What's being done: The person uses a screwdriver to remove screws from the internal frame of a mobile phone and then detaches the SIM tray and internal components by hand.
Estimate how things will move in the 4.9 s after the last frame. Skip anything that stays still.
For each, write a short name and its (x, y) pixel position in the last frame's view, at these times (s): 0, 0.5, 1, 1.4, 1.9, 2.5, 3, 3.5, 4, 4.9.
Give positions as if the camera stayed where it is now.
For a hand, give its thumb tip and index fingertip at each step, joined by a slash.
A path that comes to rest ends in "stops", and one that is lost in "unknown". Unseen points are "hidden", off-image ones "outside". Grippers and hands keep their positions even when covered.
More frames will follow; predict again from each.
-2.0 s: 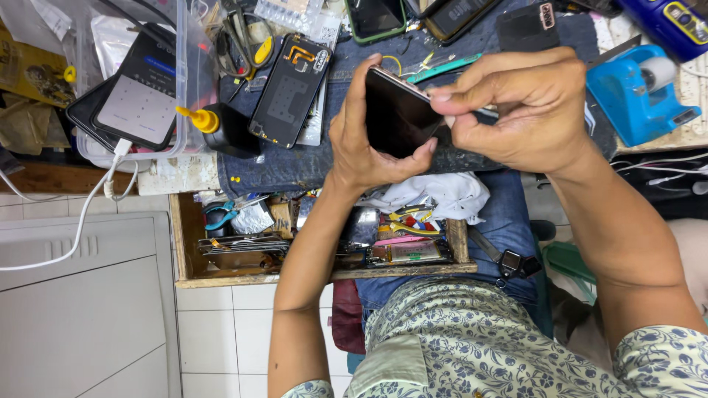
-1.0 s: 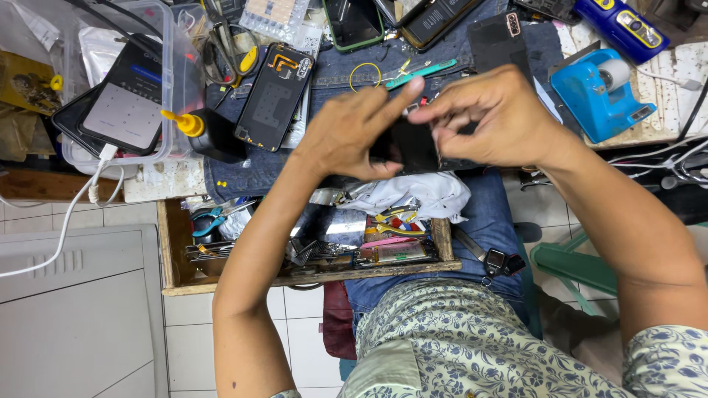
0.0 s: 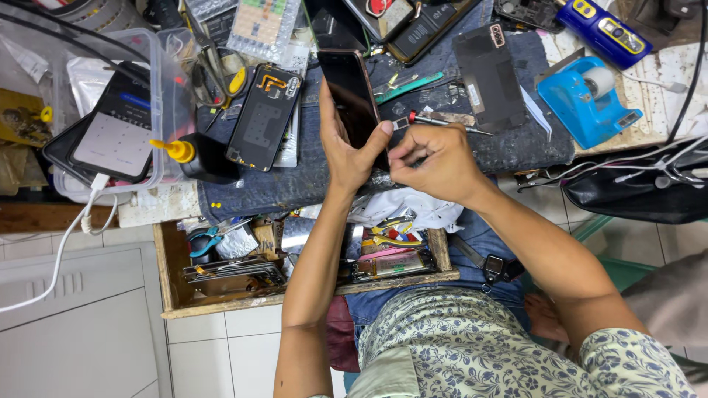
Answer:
smartphone with black screen and exposed internals: (353, 105) (363, 111) (376, 125) (377, 131) (371, 143) (381, 156) (359, 177) (354, 137) (355, 136) (366, 150)
rose-gold phone midframe: (370, 97) (382, 103) (385, 100) (380, 106) (374, 133) (368, 157) (343, 188) (338, 142) (339, 140) (428, 48)
small black phone speaker cover: hidden hidden hidden hidden hidden hidden hidden (400, 160) (399, 163) (386, 194)
left hand: (387, 123)/(329, 69) (395, 131)/(341, 71) (405, 149)/(347, 79) (404, 158)/(348, 84) (399, 157)/(346, 94) (383, 147)/(397, 139) (394, 200)/(312, 122) (274, 144)/(309, 79) (275, 143)/(322, 78) (290, 107)/(377, 80)
right hand: (385, 161)/(392, 156) (388, 145)/(392, 130) (414, 117)/(402, 96) (419, 127)/(403, 110) (429, 144)/(416, 134) (428, 180)/(414, 171) (402, 195)/(381, 153) (382, 180)/(382, 135) (377, 180)/(379, 134) (426, 96)/(463, 54)

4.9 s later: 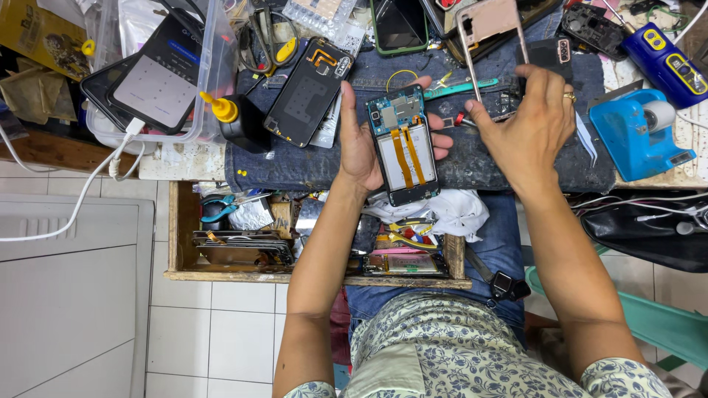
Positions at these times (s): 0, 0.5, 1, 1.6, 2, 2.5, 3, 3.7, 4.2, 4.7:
smartphone with black screen and exposed internals: (403, 146) (404, 152) (404, 153) (406, 157) (405, 162) (396, 156) (413, 125) (407, 117) (380, 108) (377, 106)
small black phone speaker cover: (414, 193) (407, 200) (406, 203) (407, 208) (404, 209) (397, 207) (407, 181) (412, 186) (476, 174) hidden
left hand: (337, 87)/(428, 78) (347, 83)/(431, 83) (354, 88)/(422, 83) (358, 93)/(423, 87) (361, 93)/(426, 85) (332, 83)/(406, 68) (358, 99)/(447, 113) (361, 99)/(435, 110) (326, 90)/(407, 88) (323, 90)/(404, 88)
right hand: (471, 104)/(520, 69) (444, 124)/(457, 110) (427, 131)/(435, 135) (418, 144)/(413, 129) (424, 135)/(414, 132) (405, 187)/(404, 166) (414, 197)/(425, 177) (418, 186)/(432, 175) (441, 175)/(452, 164) (458, 144)/(466, 126)

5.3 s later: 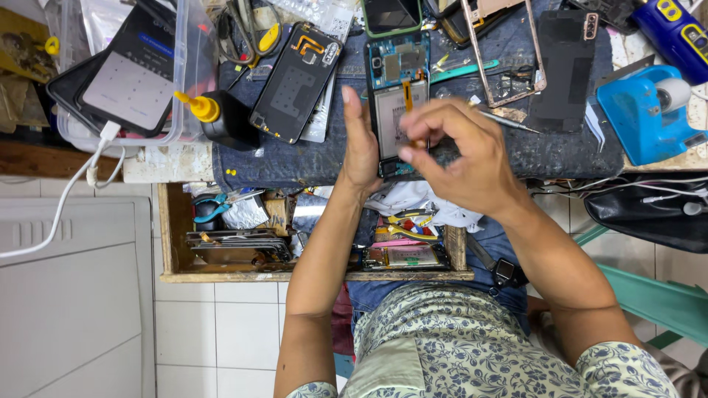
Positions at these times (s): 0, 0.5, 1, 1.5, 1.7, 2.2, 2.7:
smartphone with black screen and exposed internals: (399, 103) (388, 86) (401, 67) (397, 81) (383, 87) (396, 85) (405, 91)
left hand: (343, 88)/(424, 92) (381, 88)/(374, 50) (390, 98)/(355, 44) (379, 96)/(364, 49) (355, 82)/(415, 73) (371, 92)/(423, 79) (417, 110)/(425, 83)
right hand: (404, 148)/(416, 119) (404, 157)/(414, 117) (425, 133)/(423, 94) (421, 143)/(431, 110) (400, 166)/(414, 122) (421, 149)/(441, 90) (458, 112)/(488, 68)

